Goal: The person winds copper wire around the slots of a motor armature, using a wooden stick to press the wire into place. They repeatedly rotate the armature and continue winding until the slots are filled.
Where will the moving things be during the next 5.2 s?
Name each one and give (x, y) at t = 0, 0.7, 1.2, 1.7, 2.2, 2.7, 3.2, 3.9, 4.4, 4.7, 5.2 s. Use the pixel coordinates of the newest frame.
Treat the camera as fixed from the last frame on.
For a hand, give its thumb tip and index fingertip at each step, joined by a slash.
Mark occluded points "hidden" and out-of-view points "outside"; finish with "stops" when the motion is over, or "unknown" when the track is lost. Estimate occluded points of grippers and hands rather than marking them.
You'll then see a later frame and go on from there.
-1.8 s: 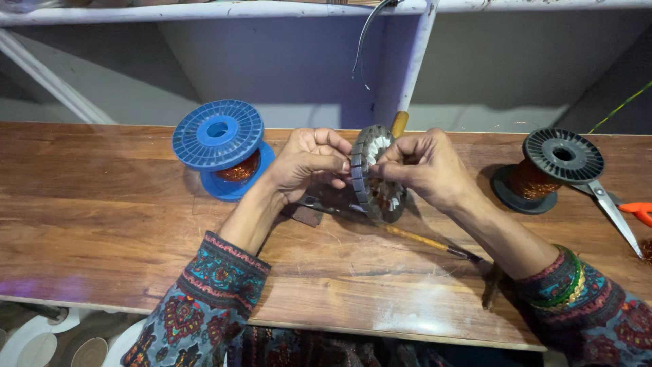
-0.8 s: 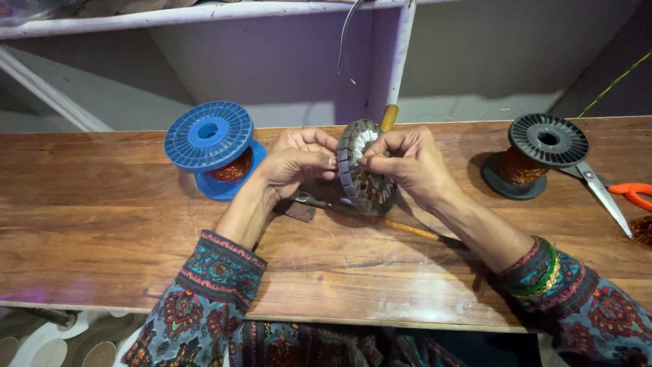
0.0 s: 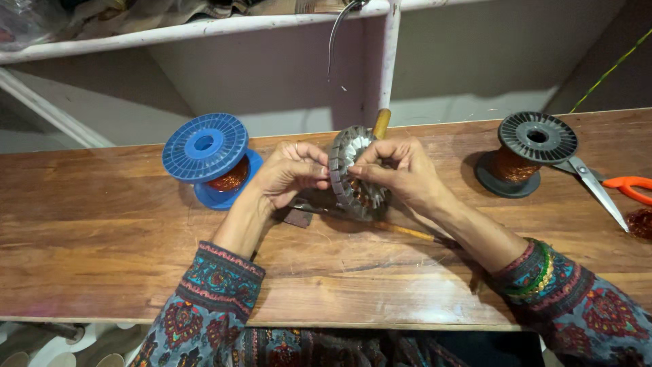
round slotted motor armature: (358, 175) (363, 174) (363, 173) (365, 173) stops
left hand: (326, 169)/(327, 162) (331, 170)/(333, 161) stops
right hand: (357, 172)/(356, 172) (363, 172)/(363, 169) (366, 172)/(365, 166) (369, 165)/(367, 160) stops

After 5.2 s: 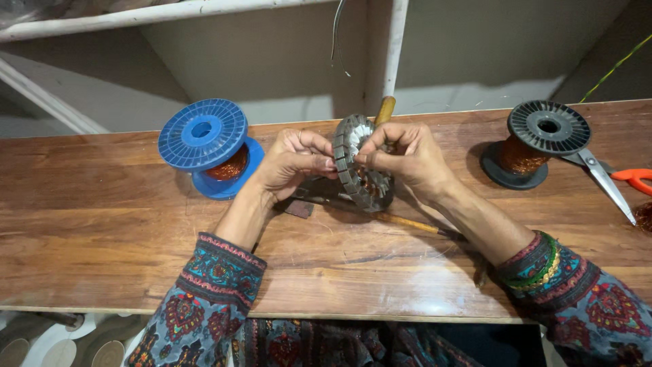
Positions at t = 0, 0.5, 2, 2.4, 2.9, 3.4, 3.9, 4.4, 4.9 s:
round slotted motor armature: (362, 166) (362, 166) (357, 161) (361, 159) (358, 167) (357, 173) (357, 174) (348, 183) (324, 183)
small wooden-handled hammer: (385, 112) (385, 112) (385, 112) (385, 112) (385, 112) (385, 112) (385, 112) (385, 112) (342, 195)
left hand: (328, 163)/(330, 154) (329, 163)/(332, 155) (378, 216)/(342, 104) (380, 207)/(353, 101) (353, 213)/(372, 106) (345, 216)/(361, 110) (363, 208)/(351, 120) (353, 211)/(351, 136) (322, 209)/(327, 133)
right hand: (365, 159)/(364, 155) (369, 156)/(368, 157) (363, 174)/(363, 159) (368, 164)/(366, 153) (384, 150)/(376, 147) (386, 228)/(392, 228) (393, 230)/(397, 228) (391, 200)/(385, 202) (368, 197)/(351, 172)

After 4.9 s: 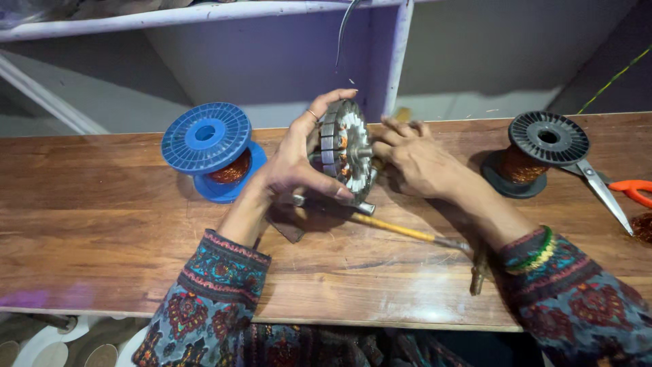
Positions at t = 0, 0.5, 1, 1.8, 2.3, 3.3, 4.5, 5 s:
round slotted motor armature: (347, 152) (346, 134) (328, 148) (312, 136) (318, 147) (320, 160) (343, 154) (341, 158)
small wooden-handled hammer: (378, 163) (416, 149) (333, 84) (285, 60) (300, 100) (302, 147) (364, 124) (362, 126)
left hand: (345, 187)/(352, 85) (343, 167)/(348, 82) (320, 182)/(318, 78) (310, 186)/(318, 69) (311, 191)/(320, 88) (315, 195)/(323, 107) (337, 184)/(352, 144) (332, 186)/(348, 148)
right hand: (393, 179)/(372, 148) (430, 176)/(429, 164) (389, 126)/(393, 136) (357, 122)/(383, 133) (348, 143)/(372, 152) (345, 161)/(364, 165) (371, 150)/(388, 146) (372, 142)/(391, 150)

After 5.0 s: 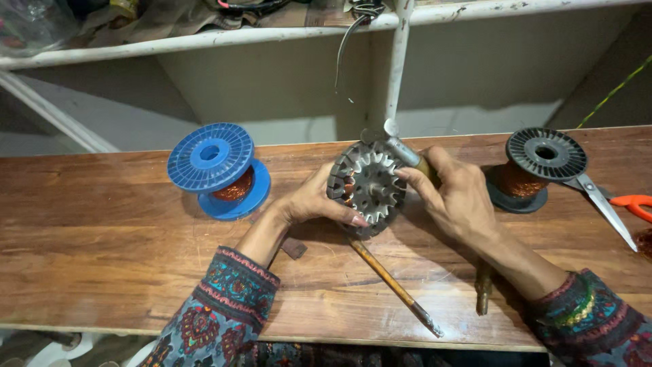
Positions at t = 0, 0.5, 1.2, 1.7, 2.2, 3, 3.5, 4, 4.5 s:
round slotted motor armature: (368, 188) (365, 187) (366, 190) (371, 161) (378, 150) (378, 138) (386, 139) (416, 133) (479, 147)
small wooden-handled hammer: (425, 168) (430, 164) (465, 153) (473, 144) (486, 136) (510, 133) (537, 178) (565, 191) (578, 180)
left hand: (359, 222)/(376, 176) (356, 223)/(373, 176) (345, 193)/(350, 171) (360, 171)/(355, 161) (367, 159)/(353, 150) (372, 147)/(355, 140) (379, 145)/(360, 138) (396, 132)/(380, 135) (420, 134)/(413, 141)
right hand: (406, 171)/(428, 179) (410, 162)/(430, 173) (445, 146)/(455, 163) (451, 139)/(463, 147) (450, 142)/(485, 134) (470, 143)/(496, 130) (511, 194)/(527, 182) (553, 209)/(570, 197) (561, 201)/(577, 176)

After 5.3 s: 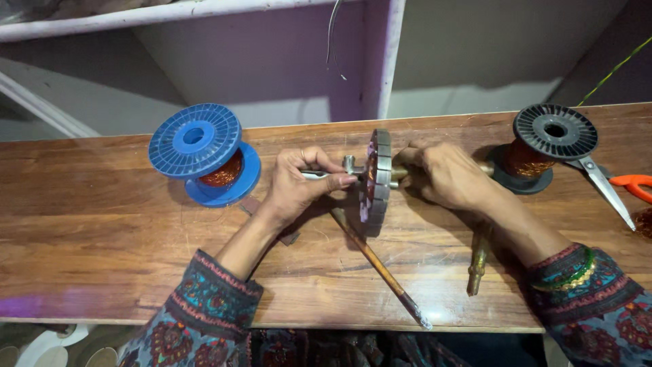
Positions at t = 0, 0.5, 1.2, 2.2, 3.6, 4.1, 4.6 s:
round slotted motor armature: (376, 181) (375, 176) (376, 158) (428, 130) (428, 130) (428, 130) (447, 115)
small wooden-handled hammer: (405, 171) (417, 163) (441, 139) (636, 71) stops
left hand: (345, 180)/(339, 177) (346, 175)/(346, 167) (320, 112)/(333, 118) unknown
right hand: (411, 184)/(400, 163) (422, 178)/(415, 149) (447, 155)/(446, 125) unknown

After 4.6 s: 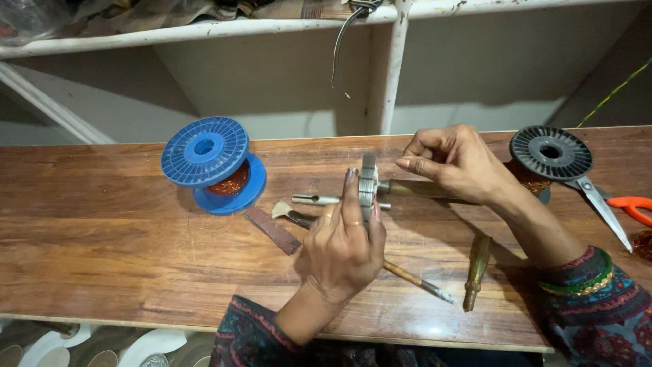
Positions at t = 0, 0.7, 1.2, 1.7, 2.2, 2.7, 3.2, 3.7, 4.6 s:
round slotted motor armature: (368, 192) (371, 184) (356, 203) (371, 202) (360, 201) (355, 199) (352, 208) (368, 194) (366, 206)
small wooden-handled hammer: (423, 190) (423, 190) (417, 189) (396, 184) (399, 182) (392, 175) stops
strand of copper wire: (396, 161) (410, 168) hidden hidden hidden hidden (431, 232) (452, 230) (375, 212)
left hand: (376, 209)/(349, 171) (379, 193)/(358, 165) (377, 224)/(339, 183) (376, 227)/(349, 185) (374, 226)/(326, 203) (330, 206)/(316, 179) (363, 239)/(315, 194) (378, 215)/(370, 188) (353, 232)/(350, 227)
right hand: (403, 162)/(408, 171) (420, 173)/(419, 179) (418, 193)/(413, 180) (409, 194)/(407, 183) (413, 188)/(395, 171) (394, 197)/(375, 173) (366, 209)/(365, 194) (405, 212)/(410, 208) (382, 232)/(363, 220)

